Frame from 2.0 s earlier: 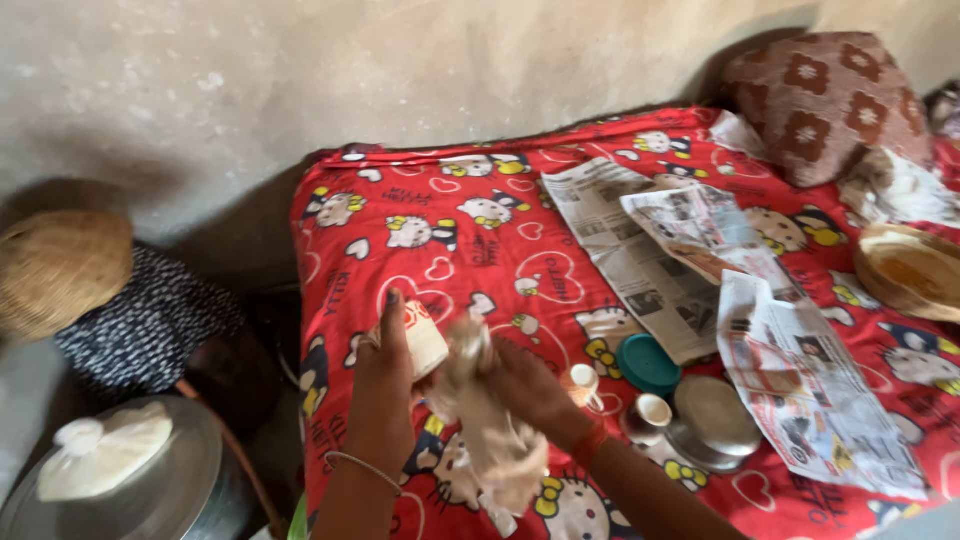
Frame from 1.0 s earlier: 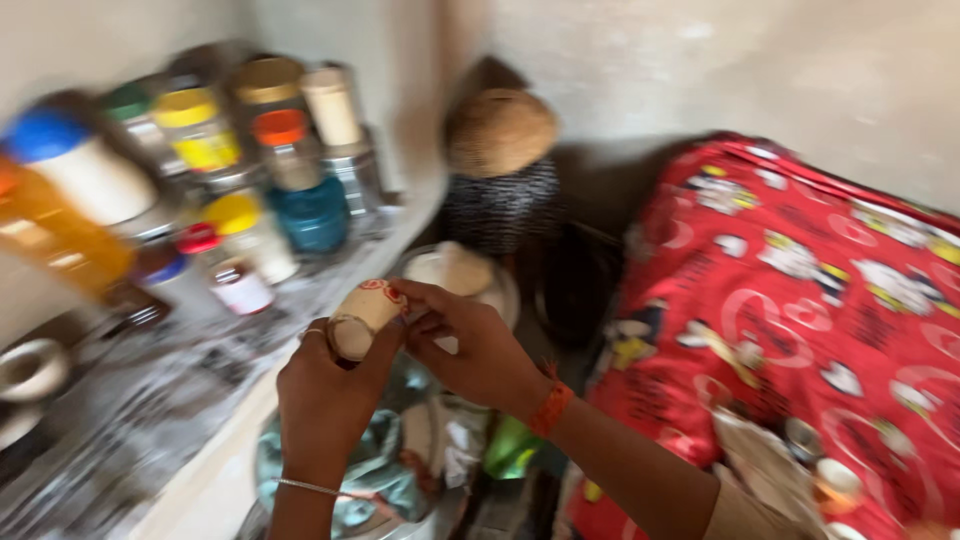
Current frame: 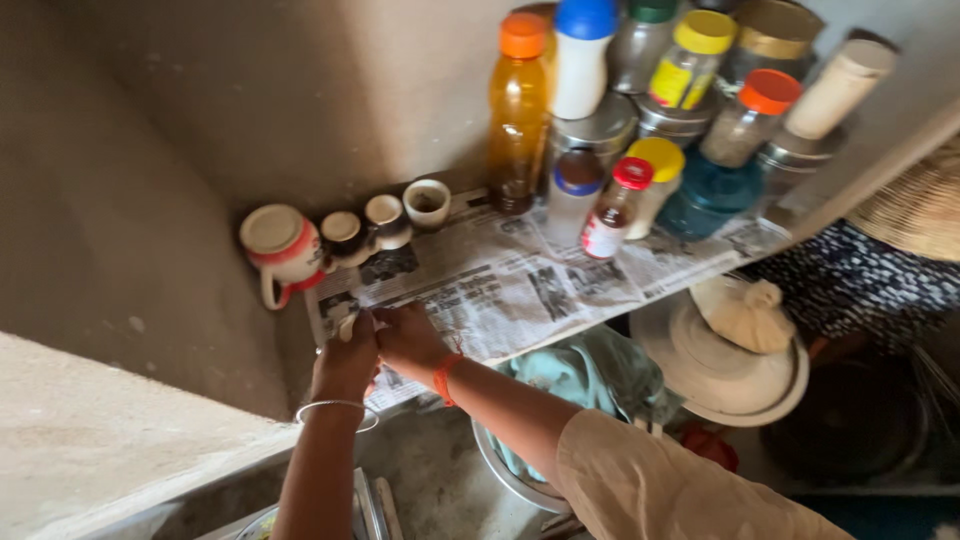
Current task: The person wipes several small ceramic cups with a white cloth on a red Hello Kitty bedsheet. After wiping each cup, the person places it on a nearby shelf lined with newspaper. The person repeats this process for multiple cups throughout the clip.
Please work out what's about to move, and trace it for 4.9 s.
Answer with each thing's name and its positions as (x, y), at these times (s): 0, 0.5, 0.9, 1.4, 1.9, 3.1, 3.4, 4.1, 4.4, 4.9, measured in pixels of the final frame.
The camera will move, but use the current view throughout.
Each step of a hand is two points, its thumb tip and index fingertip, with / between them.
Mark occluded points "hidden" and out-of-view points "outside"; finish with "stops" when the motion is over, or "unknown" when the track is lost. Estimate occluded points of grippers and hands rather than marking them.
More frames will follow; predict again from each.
white cup with red pattern: (348, 326) (312, 312) (300, 310) (316, 299) hidden hidden hidden hidden hidden hidden
left hand: (366, 313)/(375, 343) (333, 337)/(331, 333) (327, 331)/(332, 336) (441, 324)/(409, 279) (792, 443)/(811, 348) outside outside outside outside outside
right hand: (374, 338)/(362, 319) (343, 327)/(333, 328) (336, 324)/(324, 319) (454, 315)/(427, 283) (851, 455)/(874, 376) outside outside outside outside unknown

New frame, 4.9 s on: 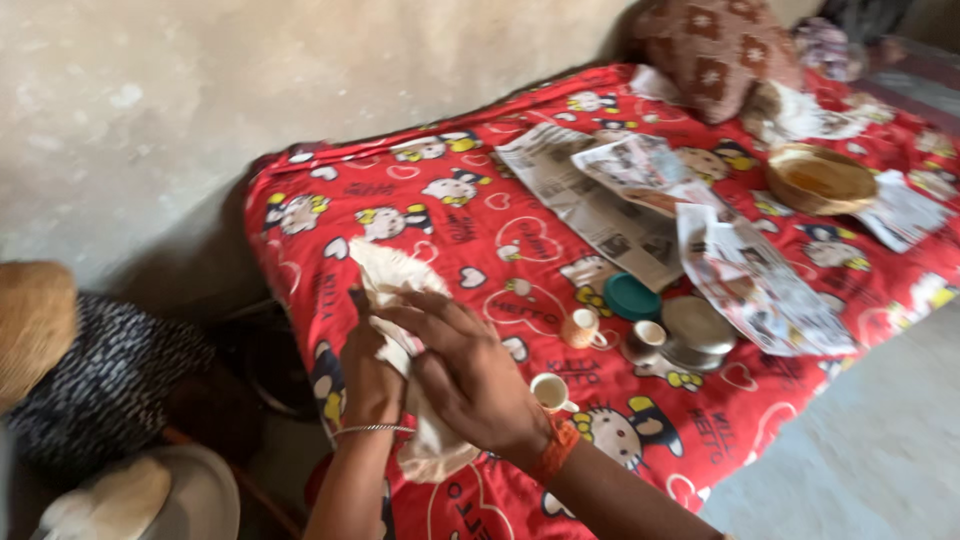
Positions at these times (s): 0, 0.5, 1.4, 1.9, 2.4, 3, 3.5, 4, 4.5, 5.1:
white wiping cloth: (408, 337) (437, 293) (494, 260) (504, 265) (520, 285) (505, 278) (524, 240) (525, 234) (565, 266) (502, 312)
orange textured cup: hidden hidden (460, 236) (479, 233) (481, 247) (460, 246) (469, 245) (467, 249) (470, 249) (450, 252)
left hand: (400, 318)/(404, 324) (395, 227)/(431, 271) (469, 237)/(449, 216) (493, 225)/(491, 218) (459, 207)/(474, 215) (436, 213)/(470, 229) (445, 207)/(462, 219) (452, 214)/(475, 222) (465, 216)/(473, 225) (474, 226)/(482, 231)
right hand: (425, 360)/(388, 305) (476, 317)/(470, 269) (532, 213)/(505, 201) (538, 229)/(522, 213) (561, 244)/(539, 233) (517, 298)/(507, 251) (533, 286)/(519, 247) (528, 282)/(515, 244) (593, 270)/(572, 225) (519, 284)/(506, 244)

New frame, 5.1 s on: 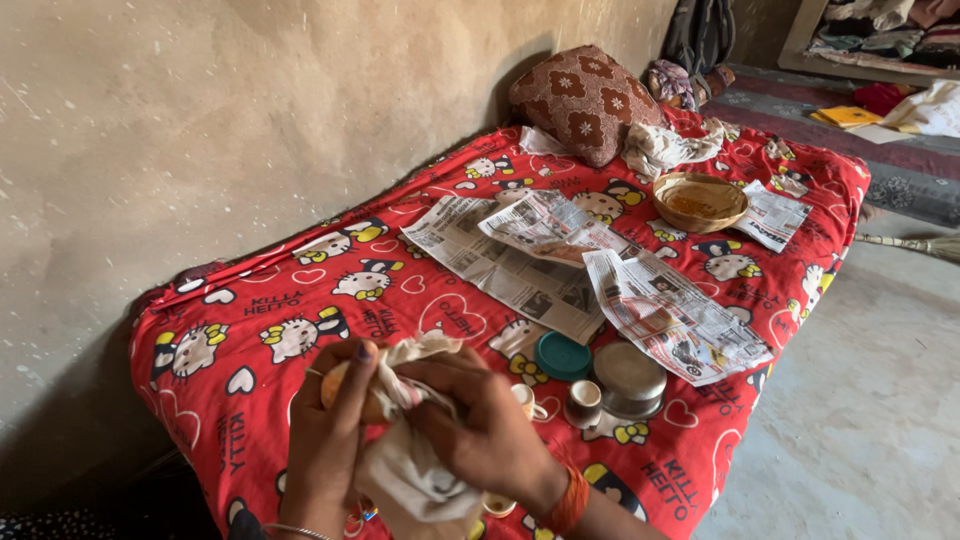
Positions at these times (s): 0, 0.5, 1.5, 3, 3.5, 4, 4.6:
white wiping cloth: (413, 442) (413, 396) (450, 364) (457, 403) (431, 420) (441, 488) (462, 484)
orange textured cup: (342, 386) (379, 402) (378, 412) (427, 356) (416, 354) (402, 396) (408, 398)
left hand: (364, 351)/(378, 350) (358, 347)/(368, 371) (344, 357)/(372, 365) (362, 318)/(414, 318) (383, 311)/(401, 306) (382, 334)/(376, 314) (381, 348)/(386, 326)
right hand: (417, 415)/(397, 371) (409, 464)/(373, 429) (426, 462)/(406, 440) (467, 407)/(441, 367) (444, 430)/(413, 397) (444, 477)/(410, 439) (463, 457)/(431, 434)

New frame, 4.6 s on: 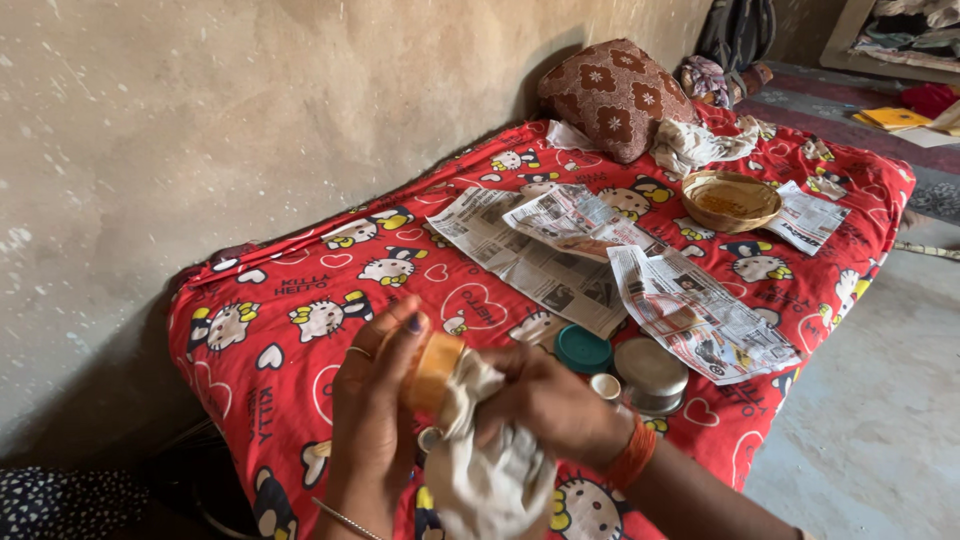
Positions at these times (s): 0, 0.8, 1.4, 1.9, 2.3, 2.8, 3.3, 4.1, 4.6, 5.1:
white wiping cloth: (483, 457) (505, 463) (465, 368) (487, 449) (495, 392) (458, 413) (494, 417) (563, 426) (571, 401) (571, 401)
orange textured cup: (434, 372) (445, 372) (410, 370) (414, 354) (430, 369) (443, 374) (459, 380) (489, 397) (395, 438) outside
left hand: (409, 322)/(414, 302) (432, 337)/(442, 310) (416, 338)/(440, 348) (435, 341)/(371, 291) (383, 327)/(431, 322) (466, 380)/(397, 306) (457, 397)/(435, 312) (510, 417)/(492, 362) (418, 423)/(384, 398) outside
right hand: (484, 432)/(454, 408) (501, 445)/(454, 410) (476, 426)/(433, 392) (492, 447)/(433, 379) (513, 394)/(477, 316) (469, 403)/(431, 341) (501, 372)/(477, 333) (567, 396)/(558, 369) (416, 494)/(374, 398) outside

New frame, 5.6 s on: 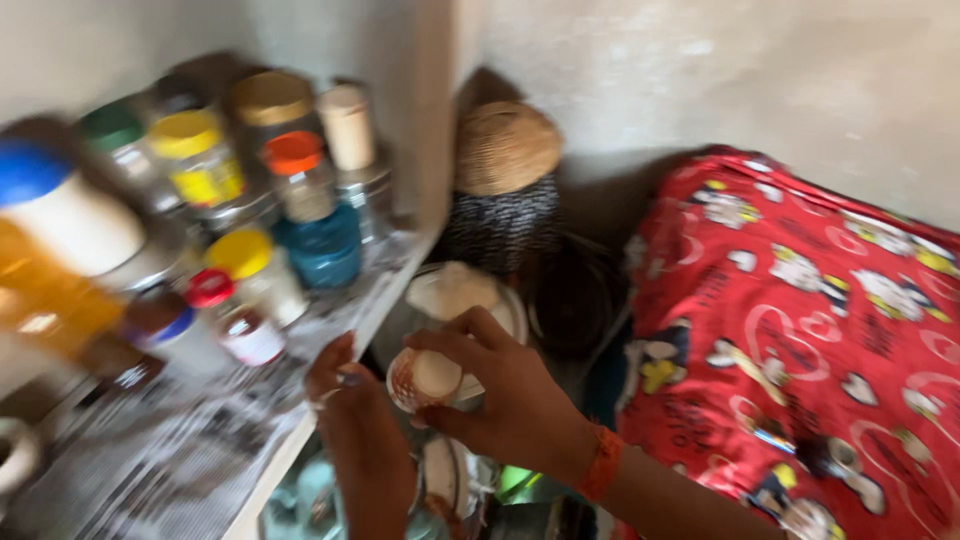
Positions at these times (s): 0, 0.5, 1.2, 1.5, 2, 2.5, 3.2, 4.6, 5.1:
orange textured cup: (426, 378) (203, 430) outside outside outside outside outside hidden hidden
left hand: (347, 359)/(344, 338) (165, 510)/(103, 521) outside outside outside outside (214, 516)/(42, 539) outside outside
right hand: (419, 419)/(410, 335) (217, 469)/(176, 407) outside outside outside outside outside outside outside

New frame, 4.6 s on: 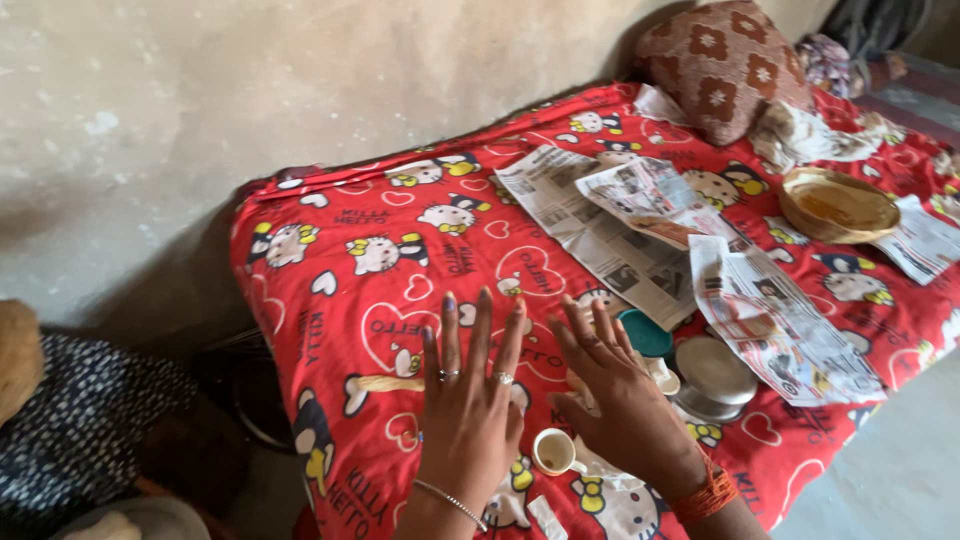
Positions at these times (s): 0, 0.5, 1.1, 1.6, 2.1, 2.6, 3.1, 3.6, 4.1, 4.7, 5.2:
white wiping cloth: (600, 428) (600, 428) (611, 389) (592, 362) (553, 328) (598, 258) (672, 273) (673, 290) (595, 271) (573, 278) (557, 301)
dark brown cup: hidden hidden hidden (476, 379) (445, 309) (501, 298) (567, 285) (646, 270) (571, 253) (540, 263) (524, 263)
left hand: (513, 400)/(516, 305) (497, 415)/(494, 327) (497, 403)/(491, 340) (484, 378)/(470, 366) (422, 289)/(423, 291) (547, 211)/(571, 234) (627, 238)/(633, 229) (624, 249)/(637, 279) (547, 238)/(552, 260) (503, 262)/(513, 280) (496, 270)/(526, 261)
right hand: (554, 399)/(554, 316) (600, 396)/(609, 336) (589, 413)/(581, 357) (595, 350)/(607, 293) (564, 309)/(570, 262) (615, 254)/(626, 193) (723, 233)/(704, 204) (714, 259)/(693, 225) (618, 229)/(589, 213) (596, 236)/(563, 224) (579, 257)/(559, 234)

